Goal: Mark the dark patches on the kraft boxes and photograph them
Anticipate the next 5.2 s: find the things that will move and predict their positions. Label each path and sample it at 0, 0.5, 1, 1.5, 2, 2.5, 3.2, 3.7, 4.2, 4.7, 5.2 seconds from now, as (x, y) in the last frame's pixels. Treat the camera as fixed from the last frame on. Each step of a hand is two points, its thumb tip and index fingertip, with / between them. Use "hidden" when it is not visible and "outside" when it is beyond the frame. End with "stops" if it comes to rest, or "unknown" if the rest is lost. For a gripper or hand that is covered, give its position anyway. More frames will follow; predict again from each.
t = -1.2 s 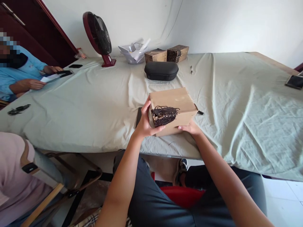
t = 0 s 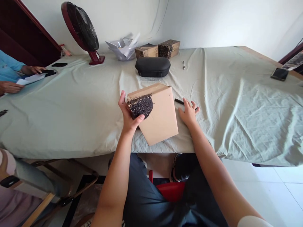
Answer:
black marker pen: (187, 104) (180, 110) (181, 110) (190, 115) (204, 120) (172, 109) (210, 111) (193, 112) (185, 111) (179, 102) hidden
black marker cap: (178, 101) (178, 109) (177, 106) (179, 107) (179, 107) (179, 107) (179, 107) (179, 107) (179, 105) (177, 101) hidden
left hand: (145, 119)/(125, 92) (144, 120)/(127, 93) (142, 117)/(127, 93) (136, 114)/(125, 92) (139, 114)/(132, 92) unknown
right hand: (179, 108)/(181, 99) (177, 110)/(176, 108) (178, 108)/(176, 105) (191, 117)/(186, 108) (187, 111)/(184, 110) (153, 100)/(152, 100) (201, 108)/(203, 102) (191, 116)/(190, 110) (185, 113)/(183, 109) (177, 103)/(178, 103) (191, 91)/(190, 100)

